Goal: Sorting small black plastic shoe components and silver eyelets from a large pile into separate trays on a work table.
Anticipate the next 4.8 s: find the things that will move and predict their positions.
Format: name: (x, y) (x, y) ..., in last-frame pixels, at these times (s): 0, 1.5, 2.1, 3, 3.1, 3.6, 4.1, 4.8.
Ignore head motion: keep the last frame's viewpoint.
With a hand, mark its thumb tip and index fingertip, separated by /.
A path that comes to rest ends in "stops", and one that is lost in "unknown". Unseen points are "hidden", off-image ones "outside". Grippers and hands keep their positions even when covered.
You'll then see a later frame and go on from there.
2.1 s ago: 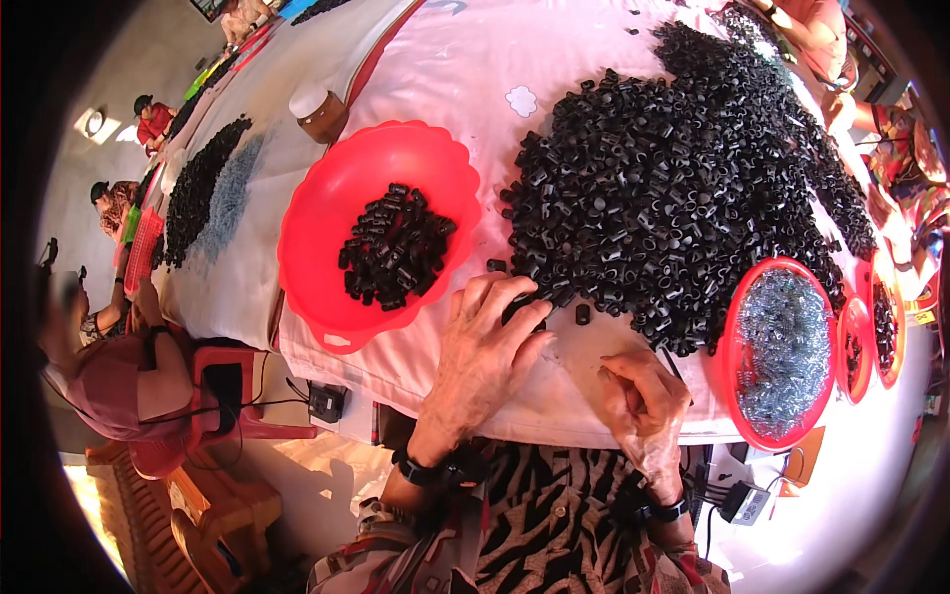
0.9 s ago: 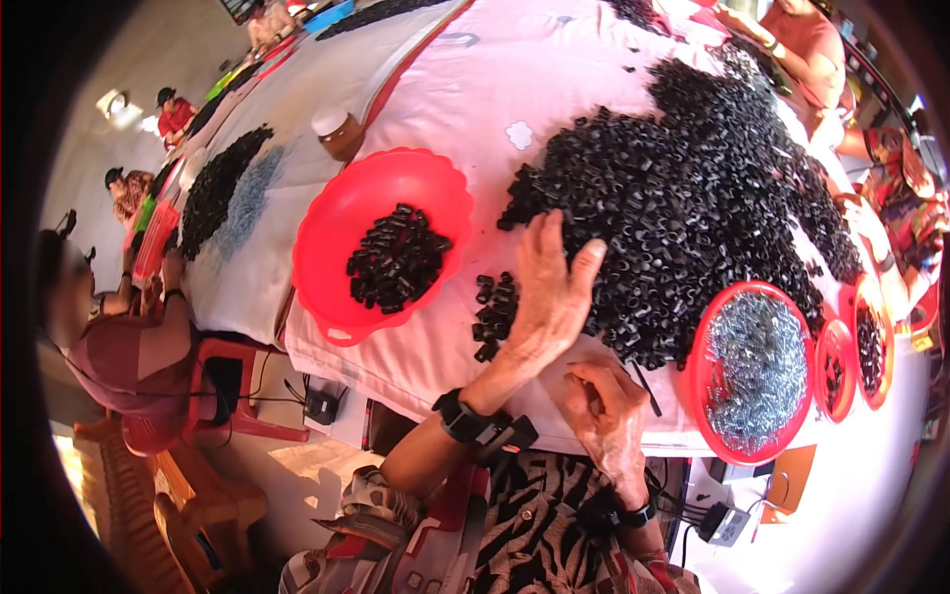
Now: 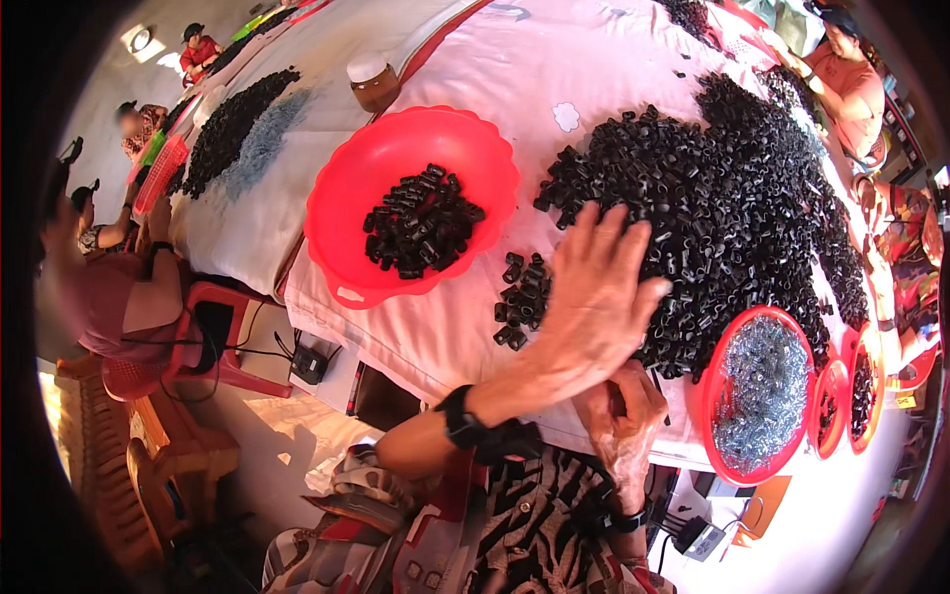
black plastic sleeve: hidden hidden hidden (568, 334) (576, 347) (605, 372) (590, 364) (577, 369)
left hand: (660, 285)/(637, 222) (528, 301)/(549, 270) (533, 302)/(551, 286) (557, 334)/(569, 319) (563, 347)/(572, 336) (596, 385)/(600, 369) (577, 375)/(582, 358) (567, 382)/(574, 361)
right hand: (597, 378)/(603, 367) (596, 382)/(599, 368) (670, 412)/(676, 397) (729, 412)/(730, 406) (732, 409)/(733, 407) (723, 395)/(729, 393) (605, 364)/(613, 350) (591, 374)/(600, 366)

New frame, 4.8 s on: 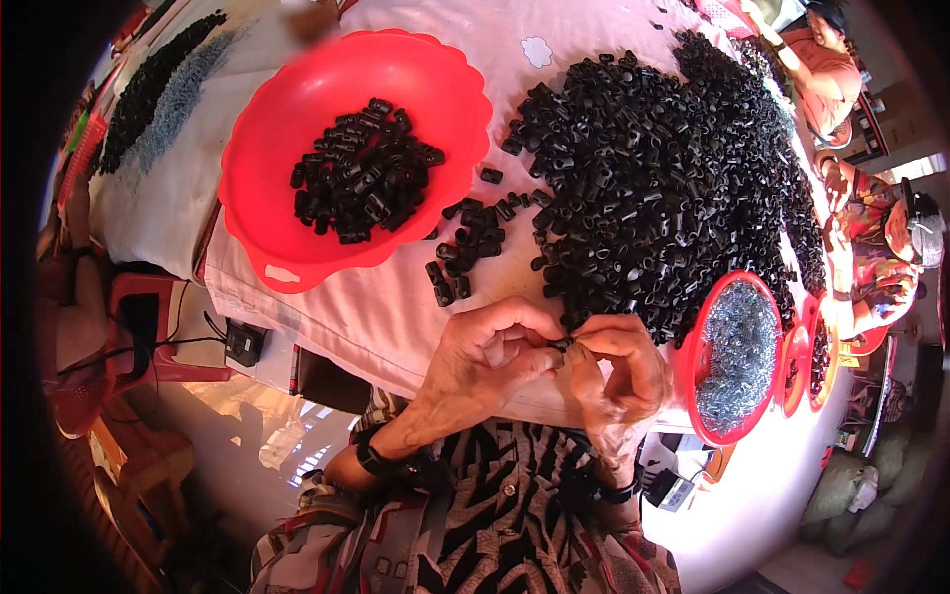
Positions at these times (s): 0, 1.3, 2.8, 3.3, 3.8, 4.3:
black plastic sleeve: (560, 345) (541, 323) (527, 304) (558, 325) (559, 324) (566, 330)
left hand: (549, 359)/(556, 335) (540, 338)/(539, 324) (520, 318)/(529, 295) (545, 336)/(555, 311) (548, 337)/(557, 312) (554, 342)/(561, 324)
right hand: (574, 348)/(589, 341) (559, 327)/(564, 317) (575, 334)/(579, 303) (575, 339)/(595, 317) (578, 339)/(592, 317) (585, 338)/(599, 328)

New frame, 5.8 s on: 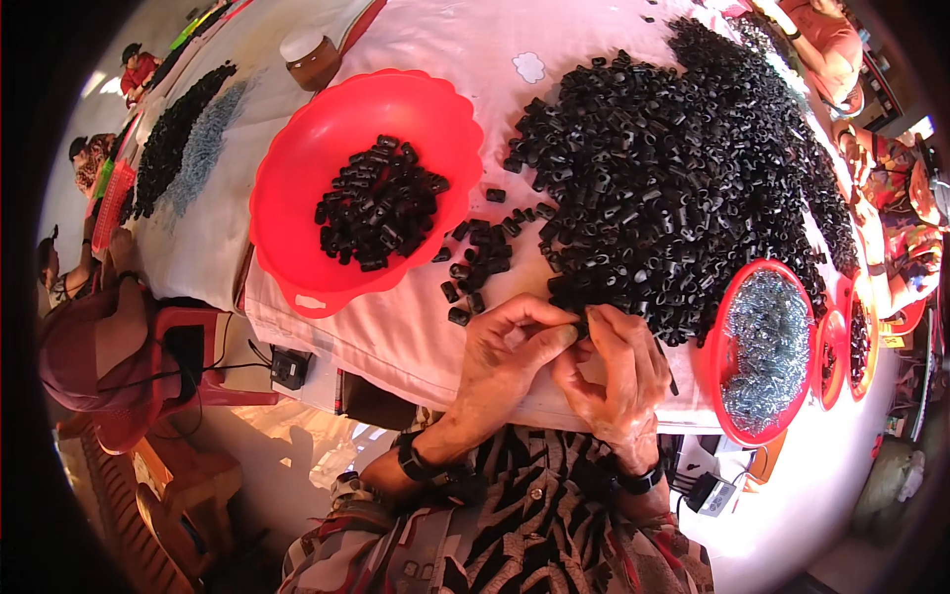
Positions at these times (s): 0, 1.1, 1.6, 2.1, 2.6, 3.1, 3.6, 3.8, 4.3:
left hand: (566, 331)/(572, 319) (563, 330)/(567, 313) (419, 207)/(415, 188) (510, 244)/(525, 206) (520, 252)/(535, 232) (534, 294)/(553, 278) (502, 300)/(521, 284) (499, 306)/(512, 289) (507, 281)/(517, 263)
right hand: (575, 344)/(595, 311) (577, 350)/(604, 316) (614, 341)/(631, 323) (608, 345)/(617, 325) (599, 348)/(613, 326) (604, 363)/(622, 338) (731, 347)/(728, 339) (733, 341)/(729, 335) (734, 350)/(733, 345)

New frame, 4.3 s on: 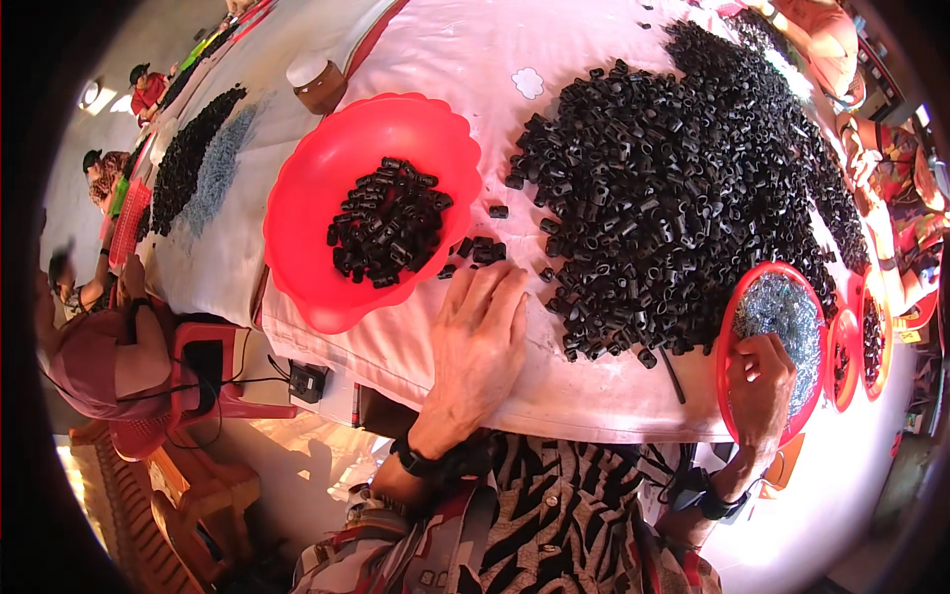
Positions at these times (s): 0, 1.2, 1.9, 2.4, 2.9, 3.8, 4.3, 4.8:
black plastic sleeve: hidden (576, 355) (524, 317) (530, 322) (512, 314) (501, 315) (572, 329) (578, 335)
left hand: (514, 295)/(522, 277) (568, 368)/(572, 346) (510, 332)/(521, 307) (519, 334)/(530, 312) (504, 326)/(511, 306) (488, 326)/(498, 306) (561, 342)/(566, 317) (565, 346)/(573, 323)
right hand: (744, 357)/(743, 352) (585, 365)/(590, 354) (570, 303)/(562, 276) (561, 307)/(557, 282) (546, 314)/(531, 289) (538, 319)/(529, 293) (597, 330)/(599, 307) (596, 334)/(598, 317)

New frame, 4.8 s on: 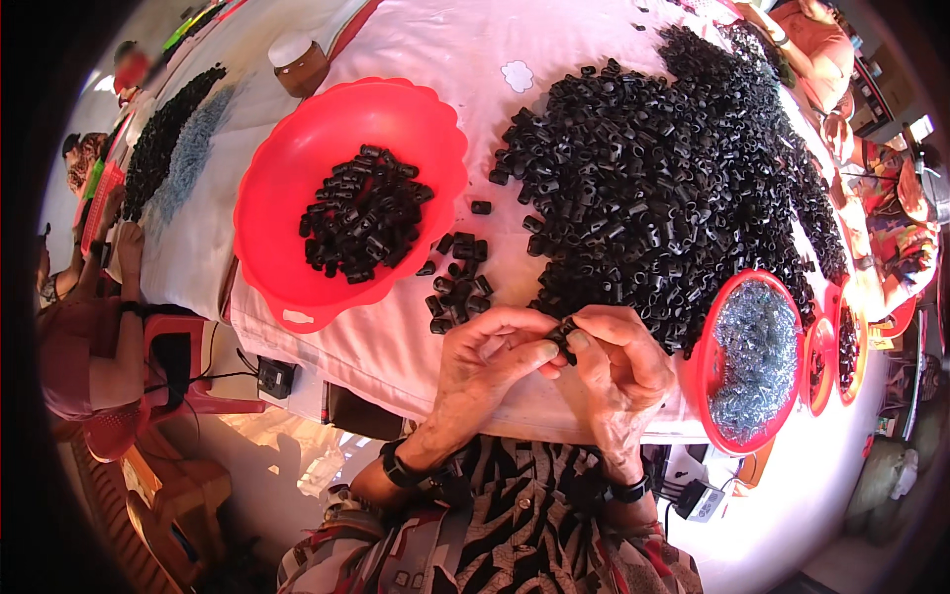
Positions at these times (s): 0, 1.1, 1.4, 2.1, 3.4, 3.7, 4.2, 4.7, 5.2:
left hand: (546, 347)/(553, 325) (550, 344)/(559, 321) (544, 343)/(550, 326) (547, 337)/(557, 329) (539, 335)/(549, 332) (563, 357)/(567, 339) (386, 244)/(378, 224) (530, 329)/(554, 310) (532, 326)/(549, 312)
right hand: (578, 337)/(581, 319) (572, 336)/(578, 316) (562, 336)/(566, 318) (556, 349)/(576, 312) (551, 353)/(571, 326) (566, 358)/(584, 326) (613, 361)/(622, 353) (620, 371)/(629, 360) (730, 376)/(733, 368)

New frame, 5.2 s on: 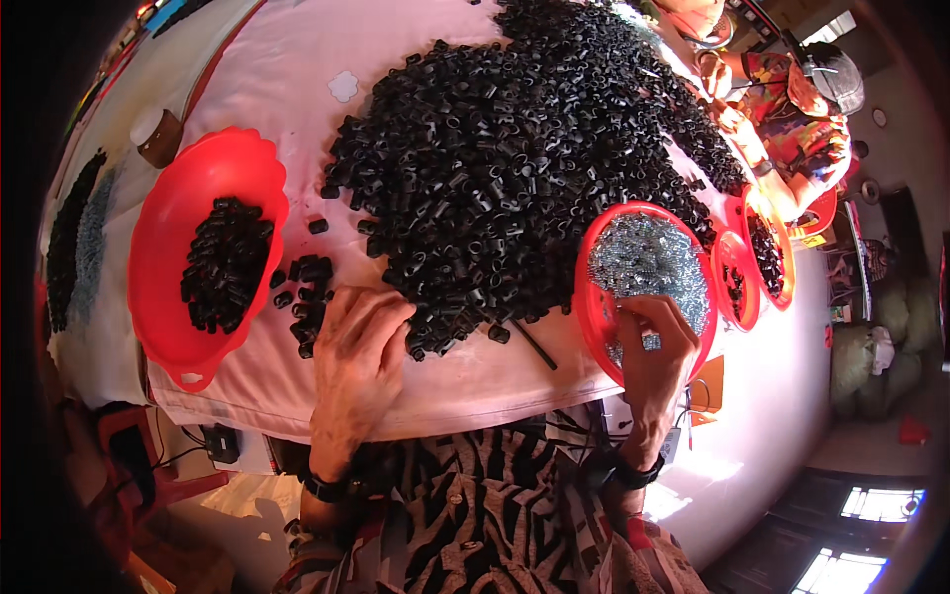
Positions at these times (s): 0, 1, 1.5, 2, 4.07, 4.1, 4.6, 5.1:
black plastic sleeve: hidden (383, 303) (369, 318) (376, 320) (346, 316) (346, 315) (351, 318) (409, 338)
left hand: (397, 325)/(405, 307) (376, 315)/(373, 299) (367, 333)/(358, 309) (368, 333)/(365, 311) (341, 336)/(343, 309) (339, 335)/(342, 309) (344, 336)/(346, 309) (402, 352)/(400, 330)
right hand: (630, 318)/(628, 309) (613, 325)/(610, 313) (610, 308)/(606, 300) (600, 314)/(601, 302) (428, 323)/(408, 309) (422, 323)/(402, 308) (413, 315)/(401, 303) (441, 335)/(436, 313)

